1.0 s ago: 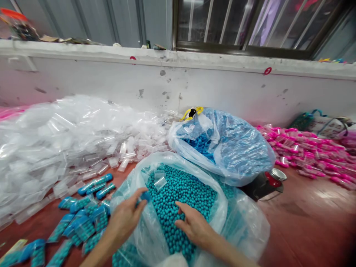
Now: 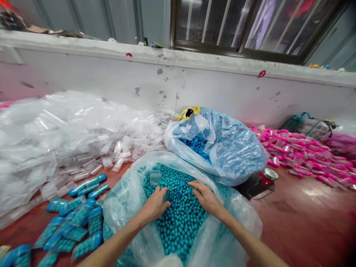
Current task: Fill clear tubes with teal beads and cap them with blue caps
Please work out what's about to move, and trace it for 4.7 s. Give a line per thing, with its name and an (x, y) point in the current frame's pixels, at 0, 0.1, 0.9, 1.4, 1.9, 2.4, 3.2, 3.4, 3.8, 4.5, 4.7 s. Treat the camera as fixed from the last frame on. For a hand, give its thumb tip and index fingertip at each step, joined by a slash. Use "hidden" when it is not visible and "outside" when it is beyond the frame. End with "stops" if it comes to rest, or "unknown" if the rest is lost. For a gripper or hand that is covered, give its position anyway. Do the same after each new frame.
clear plastic tube: (167, 197) (169, 201) (171, 202) (166, 198) hidden hidden hidden hidden (180, 198) (182, 198) (183, 199)
blue tube cap: (181, 188) (179, 190) (187, 193) (189, 200) (197, 201) (200, 205) (187, 183) (185, 182) (186, 186) (189, 194) (195, 201)
left hand: (166, 201)/(169, 190) (164, 206)/(170, 192) (173, 205)/(175, 197) (163, 198)/(167, 197) (182, 201)/(182, 183) (172, 201)/(178, 194) (183, 202)/(184, 197) (184, 202)/(186, 198) (185, 203)/(186, 200) (185, 200)/(184, 201) (185, 199)/(184, 200)
right hand: (194, 190)/(187, 185) (195, 191)/(188, 186) (190, 193)/(187, 197) (194, 204)/(187, 200) (198, 204)/(192, 196) (201, 202)/(198, 201) (189, 187)/(187, 186) (184, 182)/(186, 180) (186, 184)/(183, 181) (192, 195)/(187, 196) (191, 194)/(185, 192)

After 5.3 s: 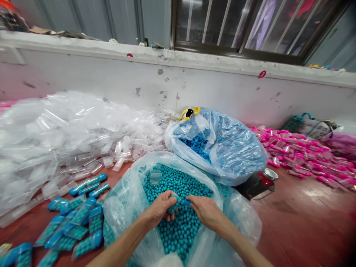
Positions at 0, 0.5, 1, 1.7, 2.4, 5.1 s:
clear plastic tube: (174, 204) (176, 207) (174, 209) (173, 214) (173, 225) hidden
blue tube cap: (187, 202) (179, 197) (176, 201) (172, 204) (171, 210) hidden
large plastic bag of teal beads: (177, 215) (177, 215) (177, 215) (177, 215) (177, 215) (177, 203)
left hand: (180, 198)/(178, 201) (181, 202)/(179, 192) (178, 199)/(177, 195) (180, 205)/(176, 197) (182, 210)/(178, 210) (191, 192)/(193, 193)
right hand: (190, 202)/(185, 200) (185, 196)/(184, 205) (183, 207)/(179, 207) (163, 236)/(170, 197) (165, 241)/(170, 200) (254, 223)/(247, 222)

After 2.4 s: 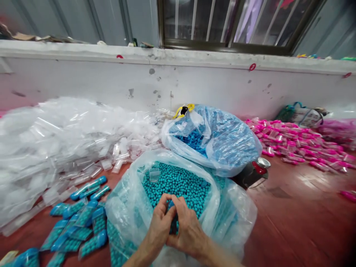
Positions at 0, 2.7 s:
large plastic bag of teal beads: (175, 213) (177, 197)
left hand: (180, 202)/(177, 203) (190, 186)/(192, 187)
right hand: (167, 233)/(169, 195) (250, 210)/(244, 209)

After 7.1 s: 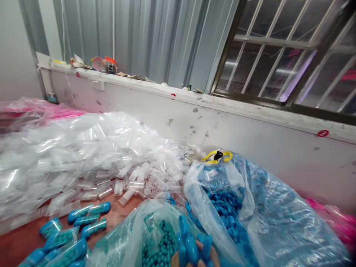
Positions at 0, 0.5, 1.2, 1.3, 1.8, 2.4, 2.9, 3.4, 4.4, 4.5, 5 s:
large plastic bag of teal beads: (156, 241) (156, 241) (156, 241) (156, 241) outside (186, 261) outside outside outside outside outside
handful of blue caps: (218, 231) (200, 250) (206, 258) (206, 261) outside stops

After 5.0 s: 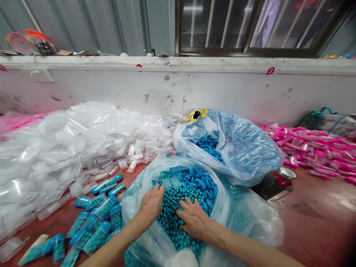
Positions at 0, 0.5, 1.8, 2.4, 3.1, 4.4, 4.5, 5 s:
blue tube cap: hidden hidden hidden hidden (188, 183) (183, 204) stops
left hand: (158, 197)/(164, 190) (165, 185)/(167, 185) (188, 210)/(192, 209) (186, 204)/(181, 208) (183, 206)/(181, 208) (186, 207)/(184, 198) stops
right hand: (180, 229)/(178, 219) (178, 184)/(175, 181) (192, 186)/(190, 184) (195, 199)/(193, 199) (190, 188)/(190, 186) (188, 207)/(185, 213) (188, 209)/(185, 216) (191, 208)/(187, 201)

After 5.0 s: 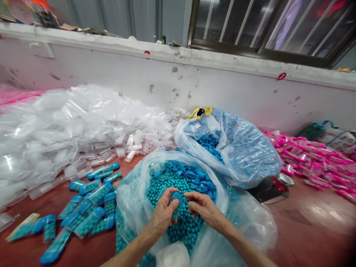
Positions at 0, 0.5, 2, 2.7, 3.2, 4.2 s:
clear plastic tube: (176, 205) (177, 210) (156, 204) (103, 204) stops
blue tube cap: (177, 197) (179, 200) (159, 196) (110, 196) stops
clear plastic tube: (164, 193) (164, 193) (164, 193) (164, 193) (173, 198) (178, 202)
blue tube cap: hidden hidden hidden hidden (195, 184) (189, 192)
left hand: (180, 200)/(179, 194) (184, 204)/(182, 196) (162, 197)/(161, 193) (142, 195)/(143, 187) (173, 206)/(175, 198) (183, 196)/(180, 197)
right hand: (188, 202)/(183, 196) (183, 198)/(177, 192) (164, 233)/(172, 189) (194, 190)/(192, 191) (196, 186)/(193, 184) (189, 193)/(190, 192)

